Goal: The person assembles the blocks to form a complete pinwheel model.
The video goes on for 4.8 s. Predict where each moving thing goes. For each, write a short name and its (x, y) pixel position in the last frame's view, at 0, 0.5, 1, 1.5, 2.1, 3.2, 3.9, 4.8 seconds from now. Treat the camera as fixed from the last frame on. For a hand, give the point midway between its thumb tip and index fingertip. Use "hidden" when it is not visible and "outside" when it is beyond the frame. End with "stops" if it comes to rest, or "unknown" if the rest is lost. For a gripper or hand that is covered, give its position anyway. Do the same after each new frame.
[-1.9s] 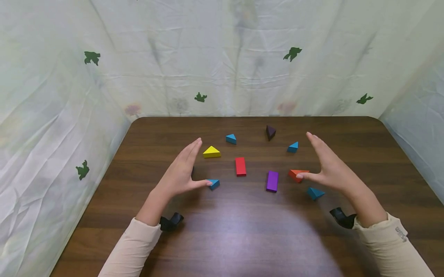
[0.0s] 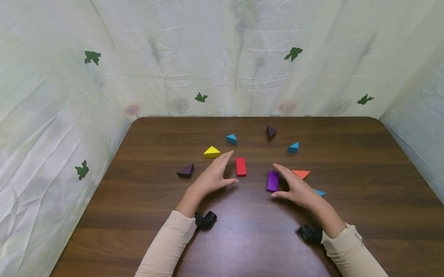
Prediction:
red rectangular block: (241, 167) (241, 167) (241, 167) (244, 168) (248, 174) (251, 177) stops
purple rectangular block: (273, 182) (273, 182) (273, 182) (271, 182) (267, 190) (262, 199) (258, 198) (256, 198)
left hand: (229, 166) (232, 164) (233, 165) (235, 166) (241, 174) (244, 177) (247, 183) (247, 188)
right hand: (266, 180) (265, 180) (266, 181) (264, 182) (260, 189) (255, 198) (252, 198) (250, 197)

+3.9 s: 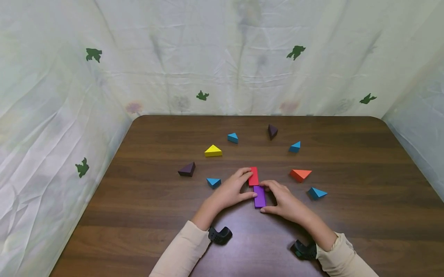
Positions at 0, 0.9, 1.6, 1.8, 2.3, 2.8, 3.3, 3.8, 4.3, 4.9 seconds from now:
right hand: (253, 197) (251, 196) (250, 197) (250, 197) (250, 197) (250, 197) (250, 195) (260, 188) (290, 186) (306, 190)

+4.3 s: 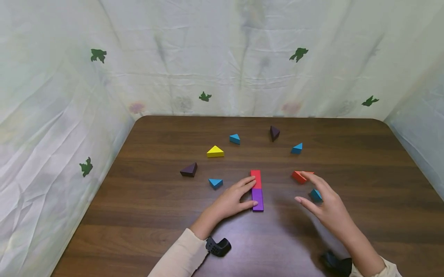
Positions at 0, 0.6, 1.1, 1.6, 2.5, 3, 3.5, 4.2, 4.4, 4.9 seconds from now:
small blue triangular block: (317, 195) (317, 195) (317, 195) (318, 195) (318, 192) (309, 182) (296, 169) (279, 158) (275, 157) (264, 157)
right hand: (292, 187) (308, 191) (312, 195) (313, 195) (311, 193) (300, 185) (288, 171) (271, 160) (267, 158) (258, 158)

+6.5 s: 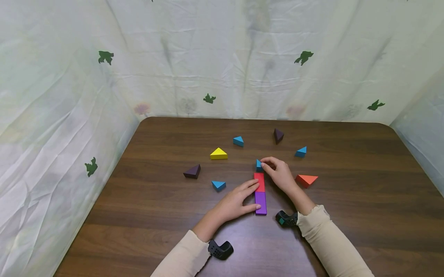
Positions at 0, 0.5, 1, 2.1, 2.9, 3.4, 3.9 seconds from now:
right hand: (254, 163) (253, 165) (252, 166) (254, 163) (285, 165) (300, 174) (301, 179)

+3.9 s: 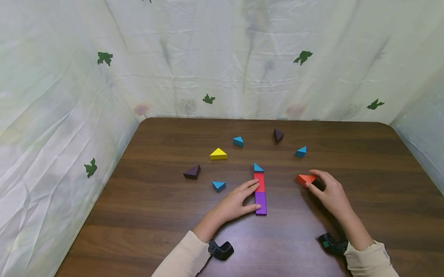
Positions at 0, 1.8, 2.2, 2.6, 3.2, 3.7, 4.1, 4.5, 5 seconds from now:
orange triangular block: (306, 180) (290, 158) (281, 156) (277, 158) (273, 163) (270, 165) (269, 165) (266, 165) (265, 165)
right hand: (301, 178) (284, 160) (275, 158) (271, 159) (266, 163) (265, 164) (266, 162) (263, 162) (260, 163)

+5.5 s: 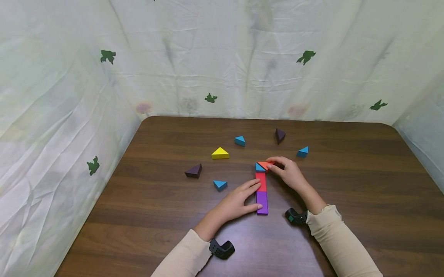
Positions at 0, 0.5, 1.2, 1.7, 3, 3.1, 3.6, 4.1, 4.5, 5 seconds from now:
right hand: (260, 163) (259, 164) (261, 162) (271, 153) (297, 147) (298, 147) (298, 149) (297, 150) (298, 148) (294, 145)

